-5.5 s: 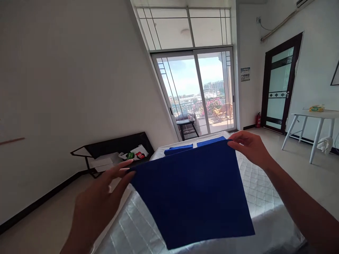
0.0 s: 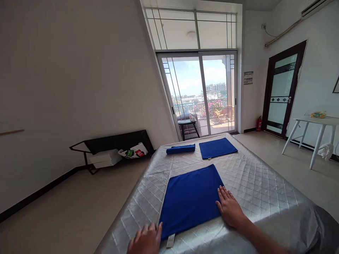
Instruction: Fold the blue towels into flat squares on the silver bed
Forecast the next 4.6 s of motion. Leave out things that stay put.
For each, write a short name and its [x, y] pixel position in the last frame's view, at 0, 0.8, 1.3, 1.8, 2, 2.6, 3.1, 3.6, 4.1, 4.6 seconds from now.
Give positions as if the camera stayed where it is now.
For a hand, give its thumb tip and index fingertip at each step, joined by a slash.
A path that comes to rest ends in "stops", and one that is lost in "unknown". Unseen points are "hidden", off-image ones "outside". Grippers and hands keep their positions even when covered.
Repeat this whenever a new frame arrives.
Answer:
left hand: [158, 226]/[158, 228] [176, 215]/[171, 203] [177, 215]/[167, 206] [189, 201]/[181, 193] [213, 184]/[208, 176] [181, 189]/[173, 184] [181, 189]/[175, 184] [202, 178]/[202, 172] [177, 184]/[173, 178] [179, 180]/[175, 175]
right hand: [216, 201]/[216, 189] [216, 200]/[216, 189] [210, 185]/[211, 176] [211, 183]/[210, 177] [211, 184]/[210, 176] [209, 177]/[209, 171] [207, 173]/[209, 167] stops

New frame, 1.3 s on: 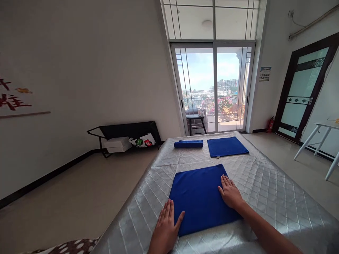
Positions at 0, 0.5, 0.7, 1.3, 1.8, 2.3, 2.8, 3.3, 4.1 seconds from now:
left hand: [182, 212]/[172, 201] [195, 200]/[187, 189] [221, 185]/[216, 176] [187, 186]/[179, 179] [187, 185]/[181, 179] [209, 177]/[209, 170] [183, 180]/[180, 173] [186, 176]/[182, 170] [187, 184]/[184, 176]
right hand: [218, 185]/[219, 176] [220, 184]/[218, 178] [219, 185]/[218, 176] [218, 177]/[217, 171] [215, 173]/[217, 166] stops

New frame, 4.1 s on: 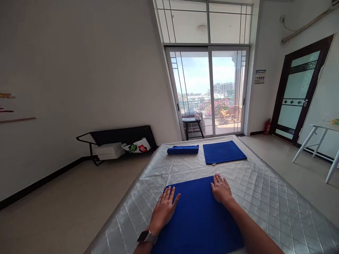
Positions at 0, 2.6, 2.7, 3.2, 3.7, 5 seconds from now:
left hand: [180, 196]/[177, 187] [174, 197]/[172, 188] [177, 196]/[173, 187] [208, 188]/[208, 179] [177, 192]/[171, 185] [170, 215]/[169, 203]
right hand: [211, 182]/[213, 174] [212, 183]/[215, 175] [212, 183]/[215, 175] [214, 184]/[214, 175] [214, 183]/[215, 175] [215, 198]/[218, 186]

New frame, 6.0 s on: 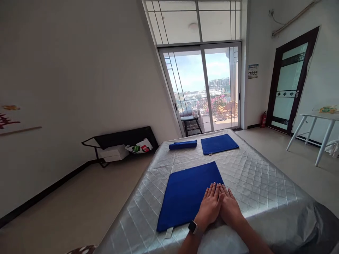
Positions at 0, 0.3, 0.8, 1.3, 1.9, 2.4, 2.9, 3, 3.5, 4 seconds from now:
left hand: [224, 196]/[222, 185] [188, 207]/[184, 196] [173, 213]/[168, 204] [172, 213]/[170, 204] [170, 214]/[168, 206] [202, 189]/[201, 181] [185, 185]/[182, 178] [183, 186]/[179, 179] [184, 185]/[177, 179] [186, 180]/[179, 176]
right hand: [218, 201]/[214, 187] [216, 197]/[216, 186] [218, 197]/[220, 185] [212, 179]/[214, 170] [211, 178]/[213, 169] [212, 177]/[214, 169] [212, 177]/[214, 169] [212, 177]/[215, 169] [210, 168]/[213, 162] [210, 168]/[212, 162]

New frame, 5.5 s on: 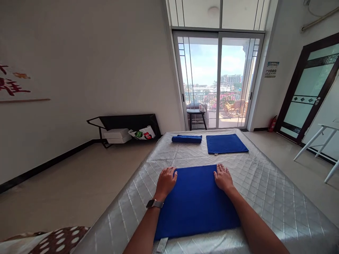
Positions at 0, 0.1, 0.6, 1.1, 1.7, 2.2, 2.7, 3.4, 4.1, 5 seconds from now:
left hand: [175, 172]/[176, 168] [180, 173]/[180, 169] [176, 175]/[175, 169] [175, 173]/[172, 168] [210, 181]/[212, 171] [177, 190]/[172, 181] [177, 190]/[172, 182] [226, 196]/[227, 185] [178, 217]/[172, 200] [171, 217]/[169, 202]

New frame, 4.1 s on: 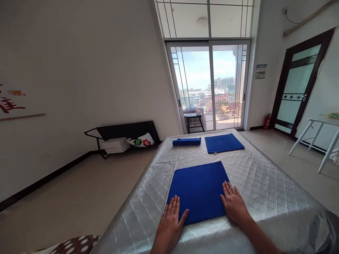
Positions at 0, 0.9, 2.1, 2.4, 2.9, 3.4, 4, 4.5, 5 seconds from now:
left hand: [185, 210]/[178, 197] [179, 212]/[175, 199] [177, 212]/[171, 197] [180, 211]/[172, 197] [176, 208]/[171, 195] [220, 181]/[216, 174] [180, 180]/[175, 176] [182, 180]/[176, 175] [193, 180]/[188, 173]
right hand: [220, 194]/[221, 183] [223, 199]/[223, 187] [222, 199]/[223, 187] [220, 192]/[222, 181] [216, 180]/[218, 172] [218, 182]/[217, 173] [219, 179]/[220, 171] [214, 168]/[217, 162] [214, 168]/[217, 161]

